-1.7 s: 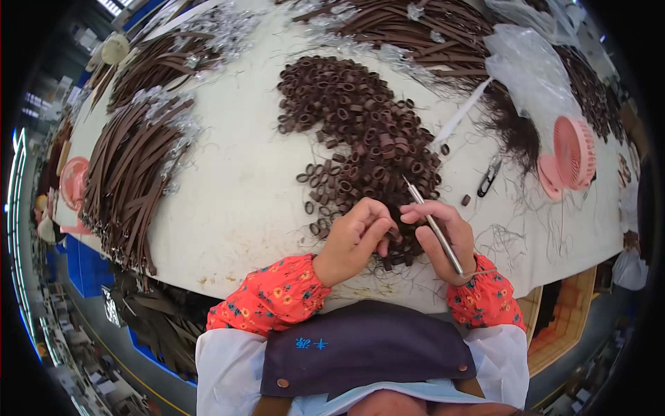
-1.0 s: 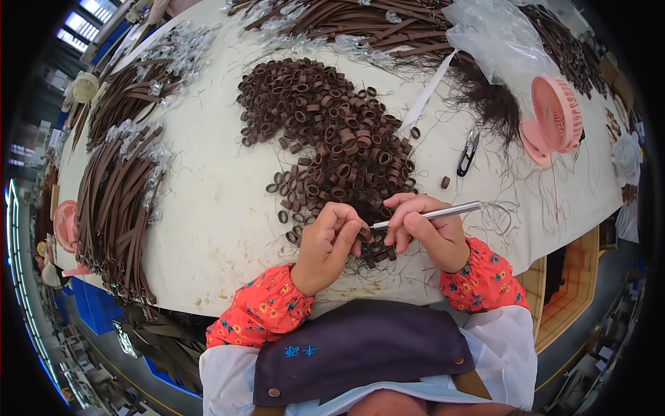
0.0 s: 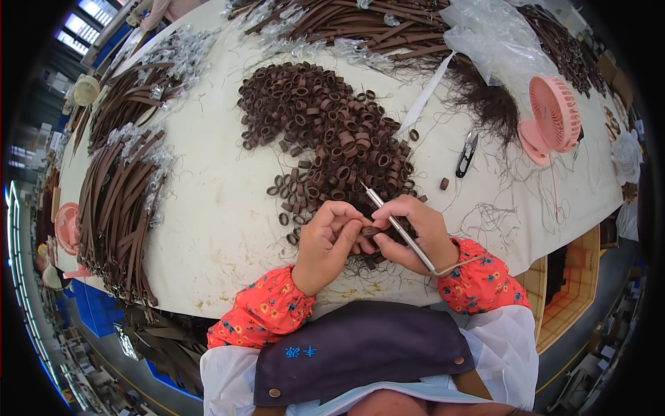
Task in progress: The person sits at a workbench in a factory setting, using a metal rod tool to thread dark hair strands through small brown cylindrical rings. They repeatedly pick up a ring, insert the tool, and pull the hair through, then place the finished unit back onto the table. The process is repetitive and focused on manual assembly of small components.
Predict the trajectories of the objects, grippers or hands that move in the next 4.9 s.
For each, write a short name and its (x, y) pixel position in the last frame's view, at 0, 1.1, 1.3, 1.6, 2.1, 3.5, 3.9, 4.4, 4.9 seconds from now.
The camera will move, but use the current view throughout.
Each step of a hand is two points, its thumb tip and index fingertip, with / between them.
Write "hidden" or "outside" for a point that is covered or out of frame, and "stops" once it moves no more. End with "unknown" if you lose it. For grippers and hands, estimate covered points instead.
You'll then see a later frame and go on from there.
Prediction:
silver metal rod tool: (401, 230) (409, 215) (436, 210) (431, 213) (425, 224) (442, 209) (405, 226) (419, 205) (417, 199)
small brown ring: (370, 232) (365, 221) (361, 218) (364, 220) (364, 220) hidden hidden hidden hidden
small brown ring: hidden hidden hidden hidden hidden hidden (372, 222) (390, 207) hidden
left hand: (356, 224)/(358, 217) (364, 229)/(358, 225) (358, 225)/(355, 224) (359, 225)/(358, 225) (358, 225)/(358, 225) (350, 232)/(354, 221) (356, 232)/(362, 224) (335, 210)/(339, 206) (309, 224)/(323, 211)
right hand: (379, 238)/(380, 215) (392, 221)/(386, 196) (421, 209)/(406, 211) (415, 212)/(399, 216) (404, 226)/(393, 224) (426, 207)/(408, 204) (385, 231)/(383, 216) (396, 211)/(398, 190) (397, 198)/(396, 186)

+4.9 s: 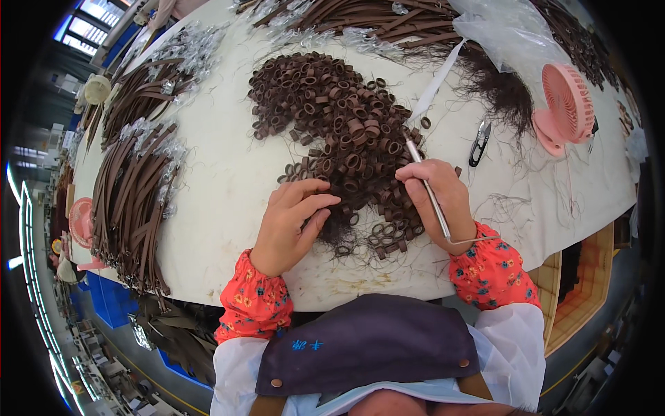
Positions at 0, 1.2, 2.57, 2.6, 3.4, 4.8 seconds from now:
silver metal rod tool: (428, 188) (443, 162) (458, 167) (457, 168) (457, 172) (367, 254)
tuft of dark brown strands: (337, 226) (337, 226) (337, 226) (361, 218) (364, 179) (259, 212)
left hand: (320, 213)/(334, 199) (391, 190)/(404, 173) (348, 198)/(367, 173) (349, 224)/(372, 201) (332, 165)/(338, 155) (250, 187)/(251, 177)
right hand: (409, 187)/(407, 174) (430, 155)/(426, 144) (445, 156)/(431, 150) (444, 157)/(431, 150) (442, 163)/(427, 156) (363, 259)/(355, 254)

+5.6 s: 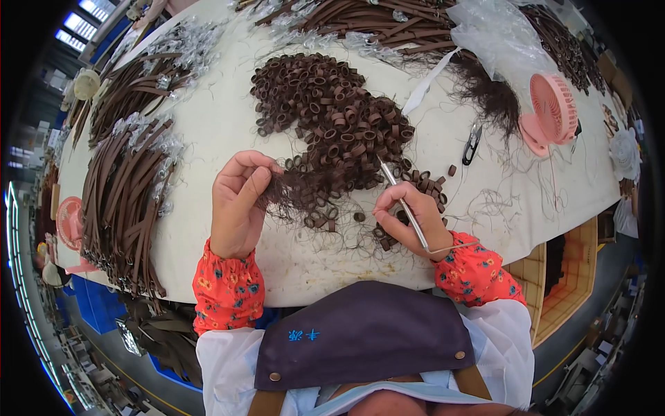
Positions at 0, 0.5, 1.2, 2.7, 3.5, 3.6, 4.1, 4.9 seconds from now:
silver metal rod tool: (405, 206) (383, 199) (401, 188) (466, 157) (465, 161) (460, 165) (412, 198) (401, 213)
tuft of dark brown strands: (292, 191) (330, 263) (342, 257) hidden hidden hidden hidden hidden
tangled bunch of brown rings and strands: (348, 154) (348, 154) (348, 154) (364, 82) (372, 137) (361, 164) (355, 180) (356, 172)
left hand: (264, 171)/(268, 163) (329, 260)/(335, 250) (333, 254)/(343, 252) (339, 28)/(354, 37) (367, 163)/(375, 162) (366, 216)/(372, 211) (352, 233)/(355, 226) (350, 215)/(351, 209)
right hand: (381, 216)/(383, 203) (369, 208)/(361, 195) (385, 192)/(382, 183) (456, 153)/(445, 131) (455, 157)/(445, 134) (450, 165)/(436, 140) (389, 210)/(384, 194) (380, 215)/(382, 205)

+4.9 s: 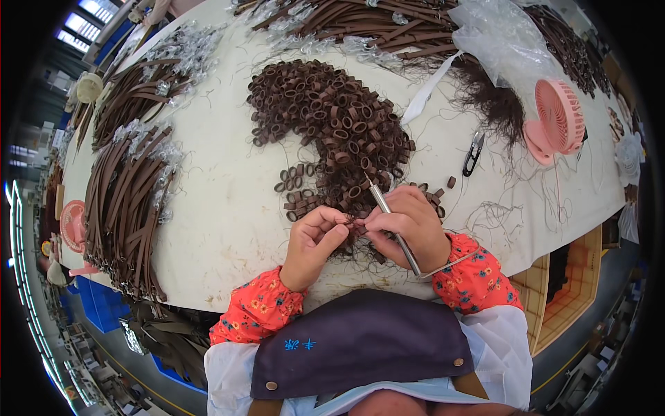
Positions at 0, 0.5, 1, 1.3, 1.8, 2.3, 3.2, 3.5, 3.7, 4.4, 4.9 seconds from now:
silver metal rod tool: (395, 229) (406, 225) (413, 215) (402, 222) (401, 231) (399, 231) (425, 209) (424, 209) (425, 210) (412, 217) (419, 207)
small brown ring: (359, 224) (371, 220) (384, 216) (372, 226) (366, 227) (368, 232) (368, 235) (368, 236) (368, 236) (362, 232) (362, 233)
left hand: (344, 228)/(345, 222) (358, 230)/(361, 203) (357, 226)/(361, 221) (360, 227)/(364, 222) (370, 236)/(371, 218) (362, 229)/(366, 223) (356, 229)/(357, 223) (357, 229)/(358, 223) (357, 229)/(357, 224) (351, 218)/(353, 216) (352, 223)/(352, 221)
right hand: (374, 229)/(374, 222) (388, 228)/(382, 217) (388, 219)/(389, 206) (379, 229)/(380, 215) (385, 229)/(381, 223) (380, 233)/(380, 223) (406, 217)/(391, 224) (405, 218)/(389, 224) (406, 218)/(391, 223) (391, 214)/(384, 199) (400, 212)/(384, 218)

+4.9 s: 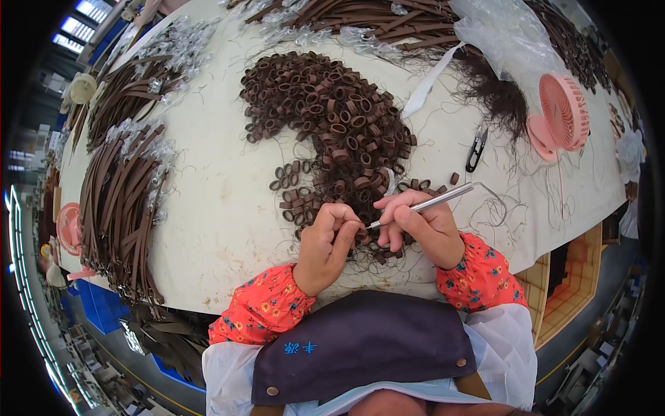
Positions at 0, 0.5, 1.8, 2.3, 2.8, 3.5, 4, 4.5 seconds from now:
silver metal rod tool: (422, 206) (421, 207) (419, 206) (410, 218) (410, 224) (437, 213) (436, 216) (405, 223)
small brown ring: (362, 233) (362, 236) (378, 215) (368, 225) (369, 220) (358, 219) (360, 219) (370, 218)
left hand: (351, 223)/(351, 220) (353, 225)/(351, 221) (362, 231)/(363, 223) (359, 234)/(360, 224) (368, 231)/(367, 211) (352, 223)/(351, 222) (354, 226)/(352, 223) (369, 242)/(364, 212)
right hand: (402, 212)/(385, 218) (400, 213)/(383, 221) (388, 221)/(396, 193) (379, 233)/(385, 208) (377, 228)/(387, 207) (415, 218)/(399, 219) (410, 223)/(399, 219) (379, 233)/(381, 210)

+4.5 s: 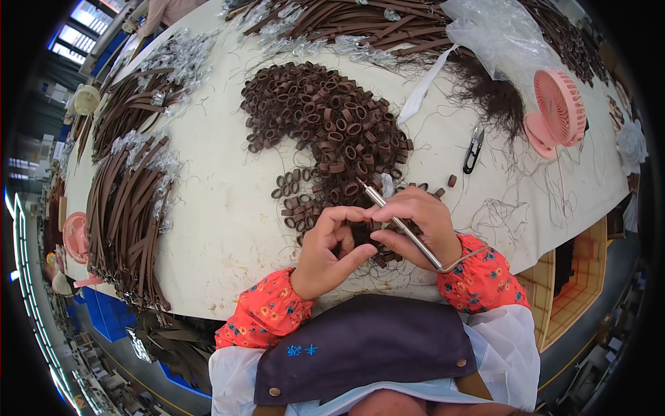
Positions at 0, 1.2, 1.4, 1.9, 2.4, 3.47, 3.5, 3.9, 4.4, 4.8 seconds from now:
silver metal rod tool: (403, 227) (426, 219) (427, 216) (437, 215) (444, 206) (405, 229) (406, 229) (405, 237) (397, 240) (431, 211)
left hand: (369, 246)/(364, 217) (355, 231)/(354, 224) (353, 230)/(354, 223) (350, 225)/(353, 223) (367, 240)/(371, 228) (361, 237)/(360, 228) (359, 235)/(359, 228) (365, 239)/(371, 220) (358, 232)/(361, 228) (352, 230)/(354, 224)
right hand: (378, 236)/(379, 214) (406, 223)/(392, 225) (408, 220)/(394, 223) (421, 217)/(402, 220) (430, 206)/(409, 204) (382, 234)/(382, 217) (382, 233)/(382, 216) (382, 237)/(381, 226) (378, 240)/(375, 231) (419, 214)/(402, 221)

